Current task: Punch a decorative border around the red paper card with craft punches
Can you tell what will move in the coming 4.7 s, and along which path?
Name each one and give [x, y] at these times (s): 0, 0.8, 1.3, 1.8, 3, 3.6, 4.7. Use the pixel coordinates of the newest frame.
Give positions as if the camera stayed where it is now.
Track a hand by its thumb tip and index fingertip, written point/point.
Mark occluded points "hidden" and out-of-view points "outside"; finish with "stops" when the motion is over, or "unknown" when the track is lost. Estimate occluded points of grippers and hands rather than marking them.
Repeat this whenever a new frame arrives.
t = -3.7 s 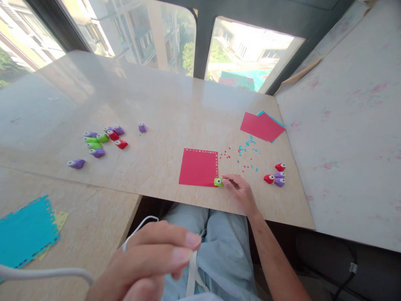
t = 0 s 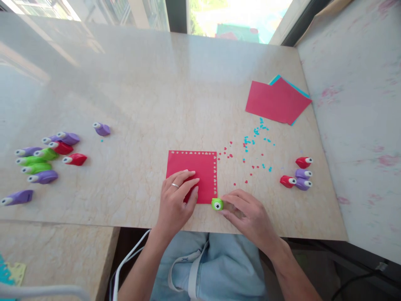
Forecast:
green craft punch: [217, 204] [218, 200] [216, 197] [217, 197] [214, 199] [214, 199] [226, 201]
left hand: [195, 187]/[200, 181] [206, 195]/[202, 182] [206, 196]/[202, 182] [203, 195]/[202, 182] stops
right hand: [221, 209]/[219, 202] [223, 204]/[220, 197] [222, 202]/[219, 195] [221, 203]/[219, 194] [214, 194]/[228, 205] [214, 195]/[228, 205] [226, 205]/[222, 195]

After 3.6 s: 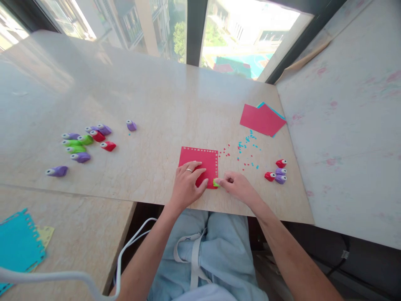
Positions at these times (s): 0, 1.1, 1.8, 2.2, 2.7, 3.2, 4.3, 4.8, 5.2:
green craft punch: [216, 182] [225, 183] [248, 183] [261, 187] [272, 186] stops
right hand: [216, 179]/[226, 188] [224, 188]/[222, 181] [248, 187]/[249, 182] [268, 188]/[263, 188] [284, 187]/[275, 190] [278, 186]/[272, 184] [278, 192]/[279, 188] [265, 192]/[262, 189] [237, 190]/[233, 188]

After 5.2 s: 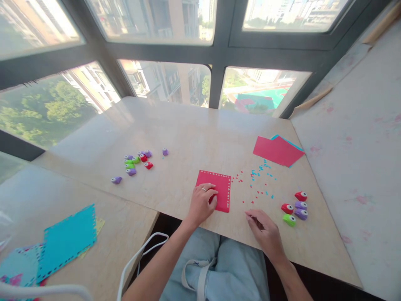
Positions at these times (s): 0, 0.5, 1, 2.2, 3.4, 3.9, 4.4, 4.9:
purple craft punch: [165, 152] [165, 152] [165, 152] [165, 152] [168, 156] [182, 166] [219, 193] [228, 196]
left hand: [215, 197]/[219, 194] [213, 197]/[219, 195] [214, 198]/[219, 196] [164, 171]/[164, 165] [169, 158]/[168, 152] [182, 168]/[184, 164] [220, 197]/[218, 188] [230, 200]/[228, 191]
right hand: [249, 216]/[245, 214] [247, 209]/[245, 200] [240, 191]/[235, 185] [243, 196]/[238, 194] [242, 195]/[240, 193] [243, 198]/[239, 197] [231, 208]/[230, 201] [230, 206]/[230, 195]

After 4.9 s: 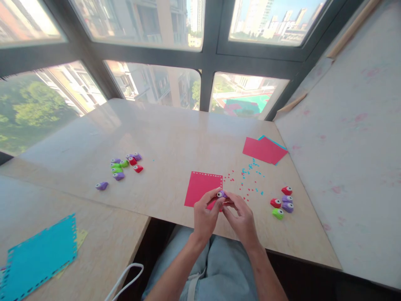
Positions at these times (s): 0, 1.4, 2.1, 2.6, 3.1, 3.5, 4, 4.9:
purple craft punch: [221, 195] [231, 208] [232, 207] [226, 210] [233, 209] [229, 208] stops
left hand: [223, 198]/[221, 190] [216, 212]/[219, 203] [212, 204]/[219, 201] [217, 211]/[218, 203] [213, 206]/[220, 199] [215, 208]/[220, 204] [220, 212]/[221, 205] [218, 211]/[220, 204]
right hand: [224, 205]/[223, 194] [230, 210]/[225, 191] [229, 210]/[226, 199] [225, 213]/[220, 204] [233, 212]/[230, 199] [232, 212]/[230, 205] [229, 211]/[226, 202] [229, 210]/[226, 201]

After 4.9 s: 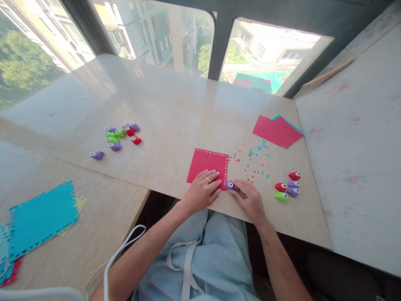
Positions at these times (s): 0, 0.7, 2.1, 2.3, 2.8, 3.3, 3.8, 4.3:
left hand: [220, 190]/[222, 183] [219, 189]/[221, 182] [214, 183]/[222, 174] [214, 184]/[222, 175] [213, 184]/[221, 176] [215, 184]/[222, 177] stops
right hand: [231, 190]/[229, 181] [228, 192]/[226, 183] [230, 191]/[228, 183] [229, 191]/[227, 183] [230, 190]/[227, 181] [233, 187]/[233, 182] [230, 183]/[231, 189] [226, 183]/[232, 191]

